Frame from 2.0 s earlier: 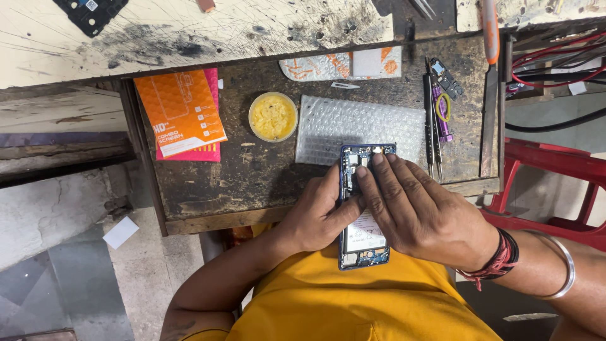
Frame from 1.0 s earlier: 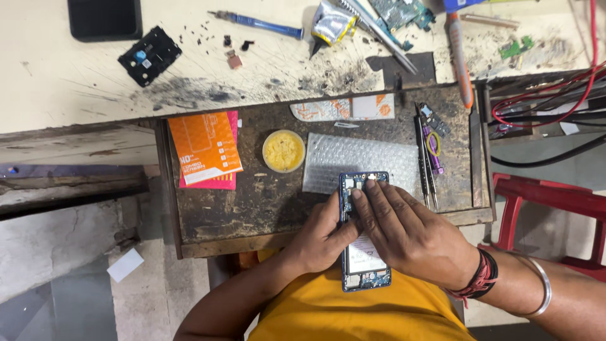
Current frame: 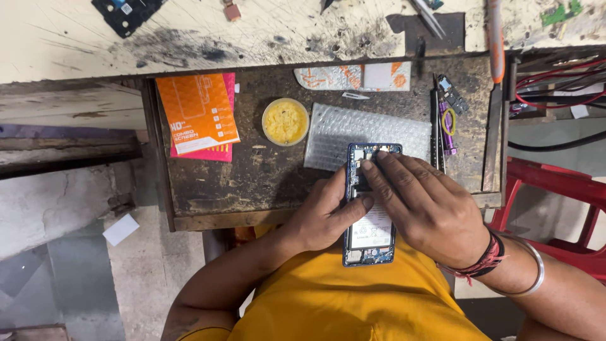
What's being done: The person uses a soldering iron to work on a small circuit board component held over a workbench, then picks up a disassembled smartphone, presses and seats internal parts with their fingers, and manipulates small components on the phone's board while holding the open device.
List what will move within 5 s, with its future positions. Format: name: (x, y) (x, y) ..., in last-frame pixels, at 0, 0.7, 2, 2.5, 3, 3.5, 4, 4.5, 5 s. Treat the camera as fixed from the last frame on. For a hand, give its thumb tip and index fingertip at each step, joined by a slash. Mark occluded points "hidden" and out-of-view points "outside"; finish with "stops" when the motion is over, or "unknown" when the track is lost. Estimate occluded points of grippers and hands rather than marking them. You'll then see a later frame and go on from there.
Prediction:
open blue smartphone: (371, 206) (371, 206) (357, 214) (357, 215) (355, 213) (349, 209) (348, 210) (346, 209) (342, 196)
phone motherboard: (373, 166) (374, 166) (361, 175) (362, 178) (359, 176) (350, 173) (350, 174) (349, 175) (344, 170)
left hand: (371, 199)/(375, 166) (369, 199)/(375, 169) (362, 184)/(368, 183) (364, 188)/(370, 186) (361, 185)/(369, 180) (354, 181)/(361, 175) (353, 181)/(360, 175) (351, 183)/(358, 175) (347, 177)/(353, 169)
right hand: (393, 200)/(369, 161) (389, 203)/(363, 171) (419, 30)/(416, 12) unknown

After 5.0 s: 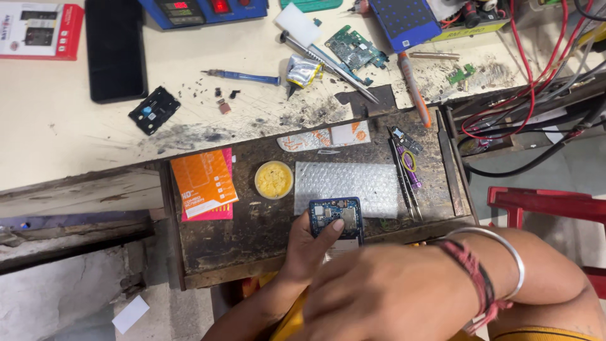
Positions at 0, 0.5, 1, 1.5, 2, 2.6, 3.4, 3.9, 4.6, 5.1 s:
open blue smartphone: (338, 242) (339, 246) (352, 251) (355, 252) (359, 253) (357, 253) (357, 256) (358, 255) (366, 256) (367, 257)
phone motherboard: (336, 217) (334, 211) (348, 221) (354, 223) (355, 223) (353, 221) (353, 224) (354, 223) (364, 225) (365, 226)
left hand: (339, 223)/(344, 216) (337, 220)/(343, 214) (351, 229)/(357, 220) (359, 237)/(359, 219) (364, 243)/(357, 220) (362, 241)/(358, 224) (362, 245)/(358, 226) (361, 242)/(360, 229) (367, 247)/(367, 227) (369, 254)/(368, 236)
right hand: outside/(359, 337) outside (400, 231)/(392, 217) (375, 223)/(373, 222) (375, 218)/(376, 213) (393, 231)/(389, 212) (389, 246)/(392, 241) (391, 241)/(394, 225) (378, 228)/(382, 210) (394, 228)/(383, 211)

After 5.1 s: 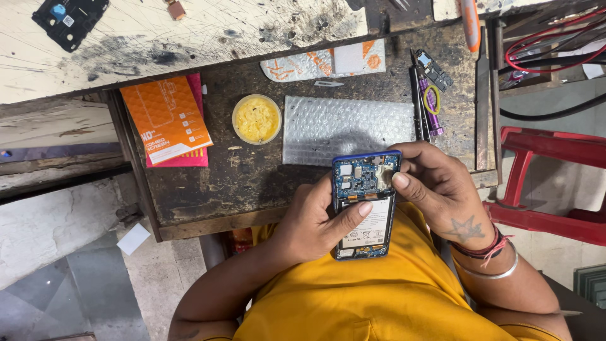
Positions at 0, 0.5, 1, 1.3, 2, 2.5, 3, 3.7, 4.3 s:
open blue smartphone: (365, 207) (363, 202) (367, 200) (364, 198) (363, 201) (364, 192) (351, 155) (347, 157) (347, 157)
phone motherboard: (365, 174) (365, 166) (365, 163) (362, 159) (359, 162) (352, 163) (409, 126) (352, 118) (364, 126)
small copper camera module: (176, 10) (176, 10) (176, 10) (176, 10) (176, 10) (176, 10) (176, 10) (176, 10) (191, 8)
left hand: (367, 207)/(368, 186) (368, 196)/(363, 173) (366, 190)/(361, 170) (362, 187)/(359, 162) (362, 197)/(355, 165) (358, 184)/(356, 161) (353, 149)/(325, 88) (350, 133)/(354, 108) (370, 143)/(355, 134)
right hand: (398, 177)/(388, 157) (394, 192)/(384, 172) (387, 191)/(373, 167) (392, 189)/(363, 161) (376, 204)/(356, 181) (373, 190)/(368, 179) (433, 124)/(458, 110) (374, 105)/(384, 82) (214, 21)/(227, 2)

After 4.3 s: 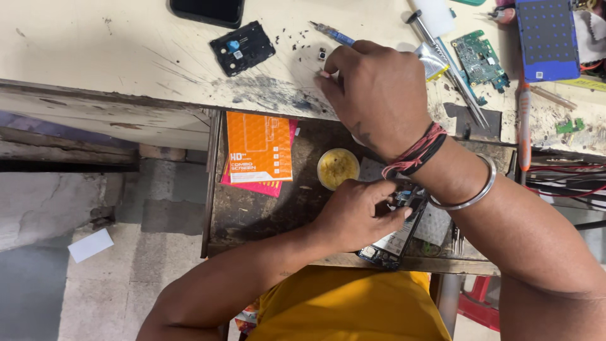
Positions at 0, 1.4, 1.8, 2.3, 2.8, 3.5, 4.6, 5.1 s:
phone motherboard: (405, 197) (399, 227) (399, 227) (396, 225) (397, 211) (398, 205) (395, 213) (398, 223)
small copper camera module: (324, 74) hidden hidden hidden (402, 204) (403, 194) (403, 216) (404, 222)
left hand: (408, 213)/(394, 201) (398, 225)/(397, 226) (399, 221)/(390, 229) (396, 222)/(388, 230) (395, 211)/(393, 216) (399, 204)/(386, 208) (391, 226)/(386, 221) (397, 235)/(383, 231)
right hand: (319, 83)/(334, 73) (421, 221)/(412, 210) (424, 222)/(410, 209) (424, 225)/(407, 209) (410, 212)/(413, 193) (412, 201)/(413, 188) (400, 222)/(404, 209) (403, 229)/(407, 218)

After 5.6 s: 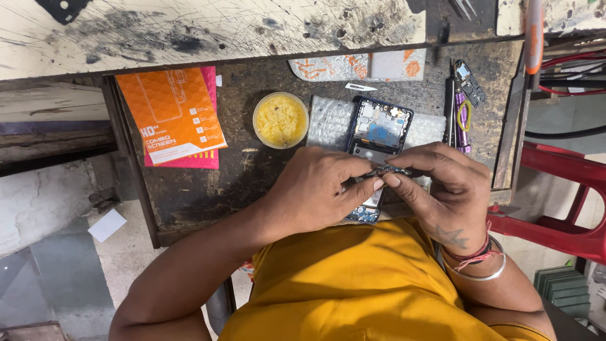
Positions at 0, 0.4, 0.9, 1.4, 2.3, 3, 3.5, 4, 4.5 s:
phone motherboard: (379, 172) (380, 171) (383, 171) (385, 164) (400, 158) (408, 168) (415, 164) (416, 162) (408, 158)
small copper camera module: (382, 171) (387, 171) (387, 172) (389, 164) (405, 158) hidden hidden hidden (413, 158)
left hand: (380, 185)/(368, 180) (382, 183)/(366, 182) (384, 185)/(366, 184) (385, 181)/(380, 164) (393, 168)/(392, 156) (398, 175)/(401, 158) (398, 180)/(405, 154) (402, 178)/(403, 157) (396, 169)/(397, 157)
right hand: (388, 175)/(394, 162) (390, 174)/(402, 158) (391, 175)/(401, 159) (393, 167)/(398, 156) (397, 163)/(406, 151) (405, 170)/(415, 161) (414, 166)/(426, 156) (414, 164)/(429, 151) (406, 164)/(422, 149)

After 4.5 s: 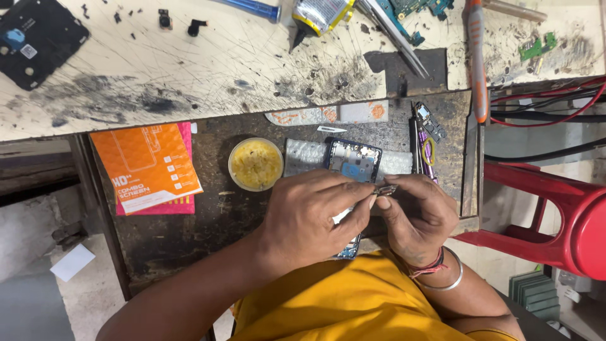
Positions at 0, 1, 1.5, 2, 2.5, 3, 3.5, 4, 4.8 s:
open blue smartphone: (347, 197) (347, 197) (347, 197) (347, 197) (339, 195) (328, 179) (319, 175) (326, 197) (331, 211)
phone motherboard: (382, 190) (380, 189) (372, 192) (415, 171) (404, 172) (380, 147) (386, 142) (420, 148) (397, 172)
small copper camera module: (386, 190) (385, 189) (379, 191) (423, 165) (409, 168) (382, 143) (376, 131) (379, 141) (385, 161)
left hand: (370, 203)/(370, 192) (368, 200)/(368, 189) (371, 195)/(363, 186) (371, 195)/(359, 164) (353, 230)/(322, 150) (329, 211)/(296, 137) (322, 182)/(307, 158) (327, 206)/(321, 174) (332, 225)/(323, 193)
right hand: (380, 194)/(394, 179) (378, 192)/(390, 176) (371, 207)/(388, 175) (420, 183)/(432, 176) (413, 180)/(423, 173) (392, 158)/(398, 147) (386, 156)/(397, 131) (439, 154)/(435, 143) (412, 182)/(424, 157)

